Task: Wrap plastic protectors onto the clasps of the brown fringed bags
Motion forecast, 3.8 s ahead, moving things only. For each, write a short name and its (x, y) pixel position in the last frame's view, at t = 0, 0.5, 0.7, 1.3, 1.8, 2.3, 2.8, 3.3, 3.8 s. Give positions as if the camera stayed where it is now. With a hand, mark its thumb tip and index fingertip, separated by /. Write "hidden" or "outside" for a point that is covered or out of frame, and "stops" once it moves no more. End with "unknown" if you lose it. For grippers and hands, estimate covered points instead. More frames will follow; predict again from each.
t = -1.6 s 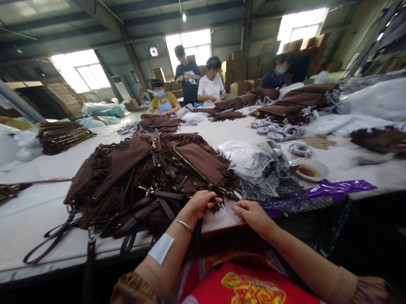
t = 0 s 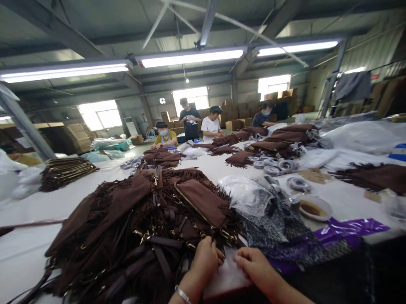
clear plastic protector sleeve: (231, 263) (233, 267) (235, 265) (227, 267) (221, 262) (212, 252) (208, 244) (209, 238) (204, 239)
left hand: (220, 242)/(220, 248) (222, 237)/(216, 246) (221, 238)/(220, 244) (221, 243)/(214, 249) (217, 241)/(215, 249) (208, 249)/(209, 253) (205, 233)/(206, 248) (209, 233)/(211, 242) (208, 238)/(211, 242)
right hand: (234, 258)/(241, 267) (237, 259)/(243, 270) (237, 259)/(242, 270) (228, 261)/(231, 270) (221, 254)/(226, 259) (213, 241)/(217, 250) (211, 246)/(213, 251) (216, 243)/(212, 239) (210, 235)/(209, 238)

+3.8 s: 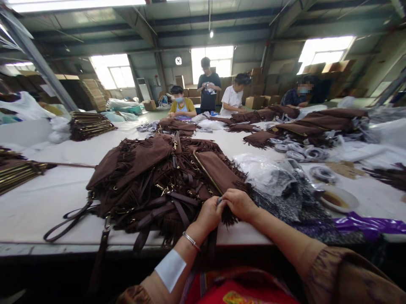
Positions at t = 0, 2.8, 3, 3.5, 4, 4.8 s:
brown fringed bag: (219, 172) (224, 180) (223, 180) stops
clear plastic protector sleeve: (219, 202) (226, 209) stops
left hand: (224, 201)/(225, 205) (226, 208)/(225, 218) (227, 211)/(228, 219) (226, 214)/(225, 218) stops

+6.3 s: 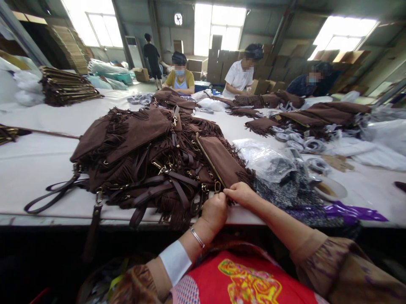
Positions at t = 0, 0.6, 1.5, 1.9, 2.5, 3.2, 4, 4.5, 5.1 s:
brown fringed bag: (224, 160) (225, 162) (228, 166) (227, 166) (229, 165) (231, 169) (233, 164) (238, 160) (236, 158)
clear plastic protector sleeve: hidden (227, 195) (226, 199) (226, 197) (221, 191) (217, 184) stops
left hand: (221, 201)/(223, 201) (225, 195)/(225, 200) (227, 199)/(229, 207) (229, 198)/(231, 206) (234, 194)/(232, 201) (241, 215)/(240, 215) (234, 194)/(233, 190) (238, 193)/(236, 189) (242, 193)/(235, 190)
right hand: (226, 190)/(232, 199) (229, 198)/(229, 200) (229, 199)/(228, 204) (228, 195)/(229, 202) (228, 189)/(225, 190) (252, 227)/(252, 226) (283, 194)/(275, 191) (294, 199)/(291, 201) (332, 186)/(329, 188)

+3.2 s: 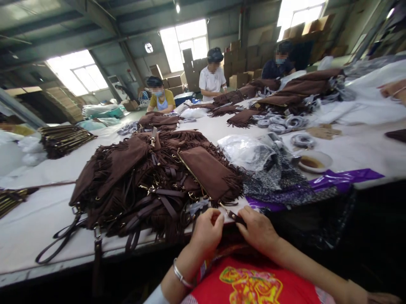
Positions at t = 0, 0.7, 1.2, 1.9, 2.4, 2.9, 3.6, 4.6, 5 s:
brown fringed bag: (208, 173) (212, 167) (215, 162) (211, 161) (210, 163) (209, 164) (207, 161) (203, 163) (201, 163)
clear plastic protector sleeve: hidden hidden hidden hidden hidden hidden hidden (240, 219) (232, 215)
left hand: (221, 216)/(223, 215) (218, 195)/(218, 192) (221, 193)/(219, 190) (222, 193)/(219, 192) unknown
right hand: (240, 223)/(241, 222) (258, 183)/(253, 182) (279, 183)/(277, 187) (306, 161)/(306, 163) unknown

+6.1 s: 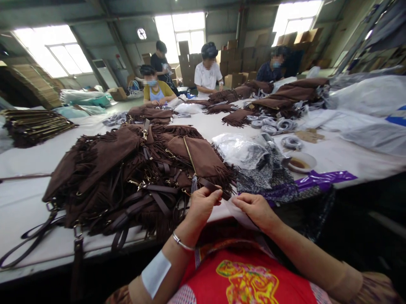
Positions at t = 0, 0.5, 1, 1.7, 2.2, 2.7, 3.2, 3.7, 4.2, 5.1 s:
clear plastic protector sleeve: (242, 215) (246, 222) (247, 225) (241, 222) (235, 216) (227, 212) (221, 212) (212, 219) (205, 222) (204, 208)
right hand: (233, 200)/(233, 207) (234, 202)/(232, 207) (231, 207)/(233, 212) (219, 192)/(224, 201) (217, 186)/(218, 193) (209, 183)/(211, 190) (209, 180)/(210, 183) (210, 176)/(212, 178) (211, 180)/(212, 181) (206, 200)/(208, 200)

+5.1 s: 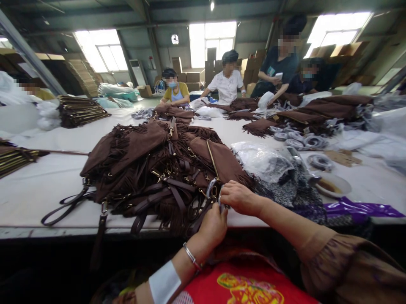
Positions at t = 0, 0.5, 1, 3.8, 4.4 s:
clear plastic protector sleeve: (221, 211) (215, 233) (214, 239) (223, 199) (225, 198)
right hand: (224, 203)/(225, 204) (220, 206)/(224, 206) (223, 205)/(224, 207) (221, 202)/(225, 211) (224, 206)/(227, 214)

